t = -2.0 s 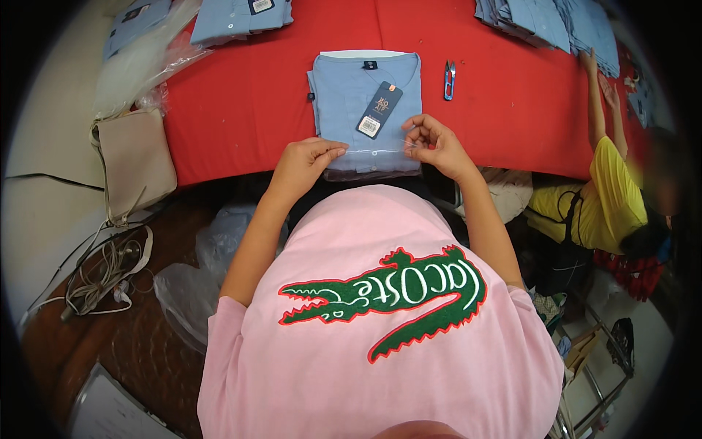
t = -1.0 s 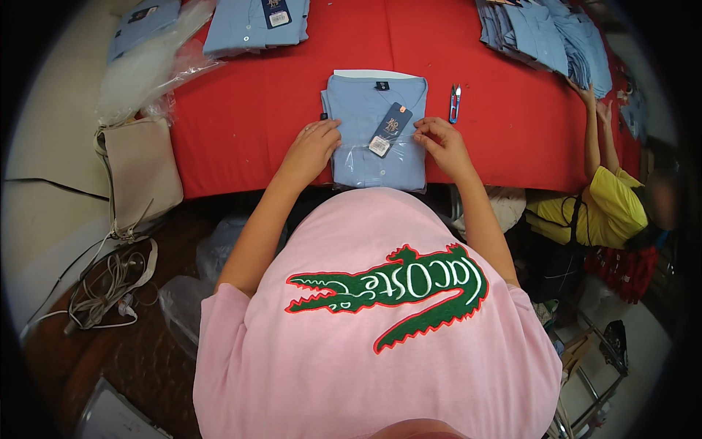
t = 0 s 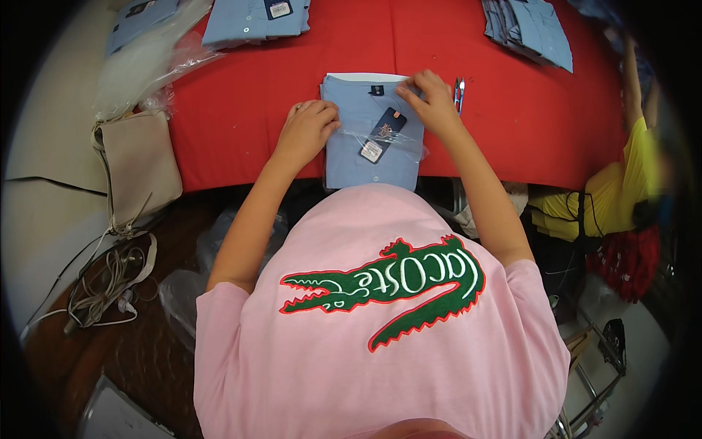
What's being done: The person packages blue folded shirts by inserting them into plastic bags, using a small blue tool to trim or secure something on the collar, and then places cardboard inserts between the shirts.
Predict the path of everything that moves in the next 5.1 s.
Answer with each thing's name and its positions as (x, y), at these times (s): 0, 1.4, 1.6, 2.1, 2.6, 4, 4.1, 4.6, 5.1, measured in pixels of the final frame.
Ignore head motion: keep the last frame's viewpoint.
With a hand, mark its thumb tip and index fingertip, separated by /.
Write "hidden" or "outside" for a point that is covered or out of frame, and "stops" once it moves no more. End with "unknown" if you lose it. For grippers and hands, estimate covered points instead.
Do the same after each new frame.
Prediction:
folded blue shirt with tag: (373, 131) (379, 128) (408, 50) (398, 41) stops
clear plastic shirt bag: (373, 160) (379, 128) (404, 53) (392, 52) (389, 50) (387, 62) (388, 63) (387, 66) (387, 73)
left hand: (337, 123)/(332, 120) (335, 67)/(329, 69) outside (335, 146)/(332, 138) (402, 88)/(424, 68) (373, 101)/(389, 77) (372, 100)/(387, 77) (409, 56)/(414, 35) (400, 69)/(409, 44)
right hand: (397, 93)/(404, 85) (424, 68)/(425, 66) (507, 24)/(510, 19) (433, 160)/(439, 155) (392, 124)/(394, 120) (360, 149)/(353, 141) (361, 153)/(354, 144) (424, 149)/(423, 141) (437, 153)/(435, 142)

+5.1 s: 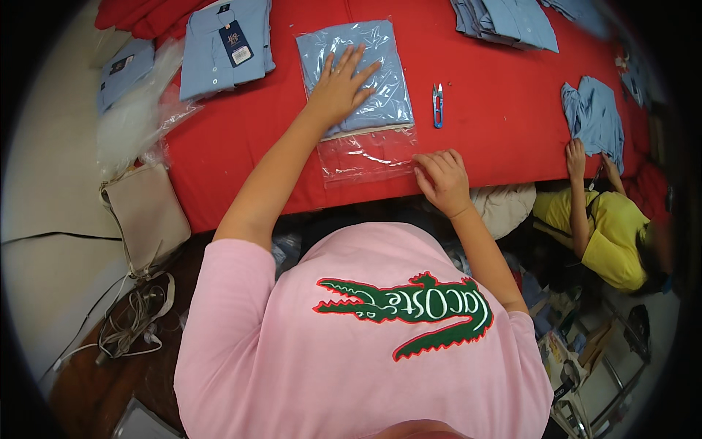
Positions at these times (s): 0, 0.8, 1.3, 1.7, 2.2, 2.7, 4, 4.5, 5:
folded blue shirt with tag: (355, 78) (355, 78) (355, 78) (355, 78) (355, 78) (355, 78) (355, 78) (355, 78) (358, 96)
clear plastic shirt bag: (358, 99) (359, 97) (357, 97) (360, 98) (361, 101) (363, 112) (365, 122) (365, 118) (357, 95)
left hand: (374, 88)/(379, 61) (361, 156)/(368, 124) (362, 135)/(357, 131) (360, 137)/(360, 126) (348, 202)/(356, 169) (364, 196)/(360, 187) (412, 159)/(419, 132) (357, 193)/(356, 176) (323, 112)/(321, 122)
right hand: (423, 170)/(419, 160) (393, 153)/(395, 146) (378, 140)/(382, 138) (380, 185)/(385, 185) (428, 181)/(427, 163) (424, 179)/(420, 173) (428, 188)/(425, 182) (430, 174)/(430, 170) (410, 93)/(408, 90)

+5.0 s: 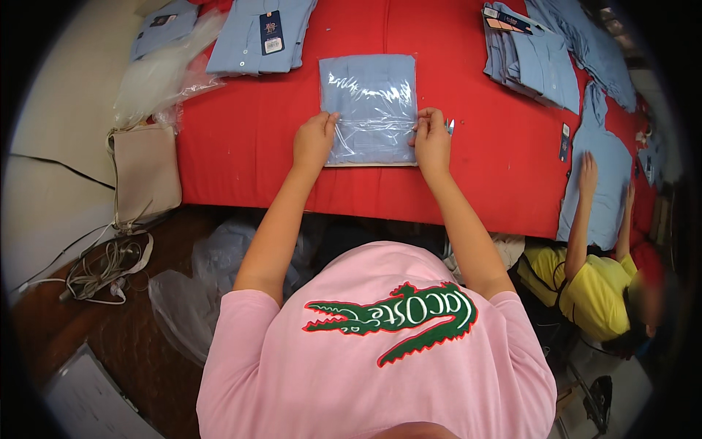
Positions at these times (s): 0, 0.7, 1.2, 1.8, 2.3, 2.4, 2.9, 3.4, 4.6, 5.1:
folded blue shirt with tag: (370, 111) (364, 103) (364, 103) (348, 144) (158, 20) (145, 26) (170, 25) stops
clear plastic shirt bag: (370, 111) (364, 103) (364, 103) (348, 144) (158, 20) (145, 26) (170, 25) stops
empty clear plastic bag: hidden hidden hidden hidden hidden hidden hidden (217, 62) (195, 69) (201, 58)
left hand: (334, 119)/(329, 128) (374, 91)/(372, 64) (374, 88)/(369, 62) (317, 151)/(313, 147) (126, 45)/(116, 40) (138, 38)/(126, 29) (281, 151)/(282, 137) (217, 223)/(217, 218) (278, 277)/(274, 270) (199, 421)/(163, 371)
right hand: (421, 121)/(420, 117) (377, 95)/(388, 71) (379, 95)/(388, 70) (365, 109)/(374, 91) (386, 106)/(381, 108) (386, 108)/(382, 110) (309, 107)/(314, 90) (234, 63)/(241, 54) (227, 57)/(239, 48) (226, 43)/(230, 40)

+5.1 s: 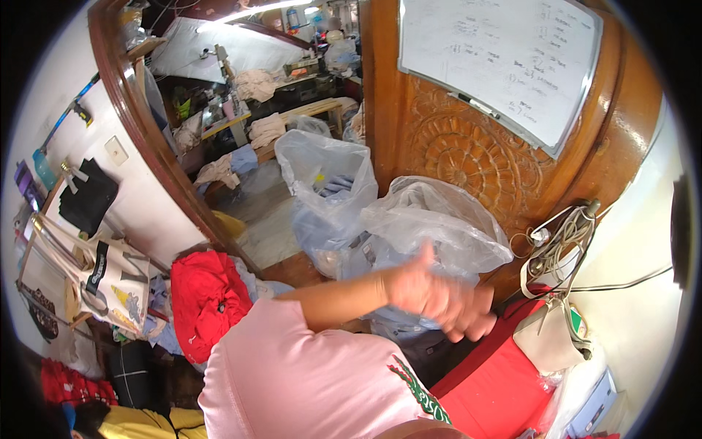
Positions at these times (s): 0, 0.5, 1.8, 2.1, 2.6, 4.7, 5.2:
stack of white cardboard inserts: hidden hidden hidden hidden hidden (584, 403) (579, 431)
empty clear plastic bag: (554, 406) (561, 403) hidden (623, 409) stops
left hand: (425, 241)/(491, 303) (475, 333)/(486, 325) (530, 394)/(534, 393) (533, 390)/(536, 390) (532, 390)/(534, 389) stops
right hand: (542, 429)/(542, 430) (547, 428)/(547, 422) (606, 416)/(612, 417) (613, 413)/(621, 412) unknown

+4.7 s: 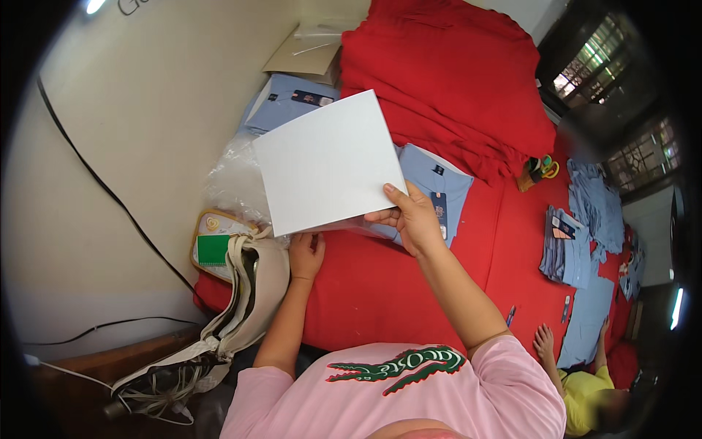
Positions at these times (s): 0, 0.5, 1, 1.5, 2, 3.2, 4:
stack of white cardboard inserts: (329, 162) (374, 146) (464, 252) (448, 289) (377, 240) (359, 191) (367, 196)
left hand: (319, 236)/(316, 232) (318, 232)/(317, 229) (305, 213)/(302, 211) (376, 279)/(390, 280) (339, 260)/(352, 255) (327, 230)/(337, 230) (332, 234)/(340, 231)
right hand: (388, 183)/(377, 179) (431, 179)/(419, 174) (494, 282)/(482, 273) (488, 323)/(477, 314) (453, 304)/(457, 285) unknown

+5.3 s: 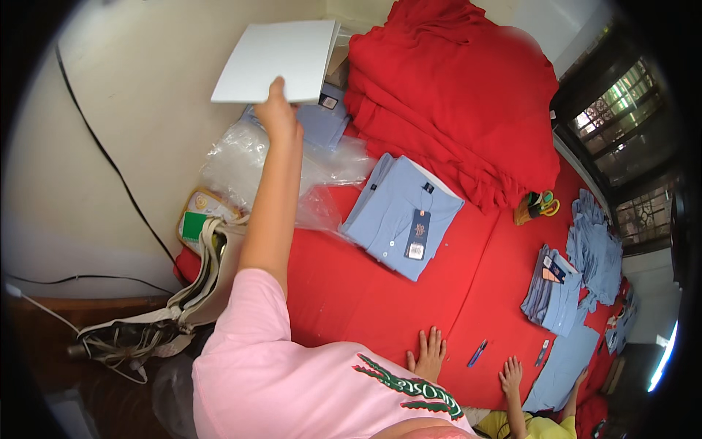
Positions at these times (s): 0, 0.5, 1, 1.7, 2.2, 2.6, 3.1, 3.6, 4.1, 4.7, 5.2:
folded blue shirt with tag: (406, 215) (406, 215) (406, 215) (406, 215) (406, 215) (406, 215) (406, 215) (409, 217) (405, 216) (399, 280) (403, 347)
stack of white cardboard inserts: (279, 61) (323, 34) (323, 34) (323, 34) (323, 34) (323, 34) hidden hidden hidden hidden hidden
left hand: (283, 76)/(273, 72) (294, 65)/(300, 66) (393, 366)/(392, 365) (409, 393)/(412, 389) (317, 343)/(338, 345) (304, 310)/(319, 311) (309, 271)/(320, 274) (373, 225)/(368, 212) (369, 218)/(350, 206) (371, 298)/(359, 291) (374, 361)/(369, 347)
right hand: (407, 353)/(422, 333) (406, 358)/(422, 336) (386, 327)/(374, 317) (392, 330)/(370, 346) outside unknown

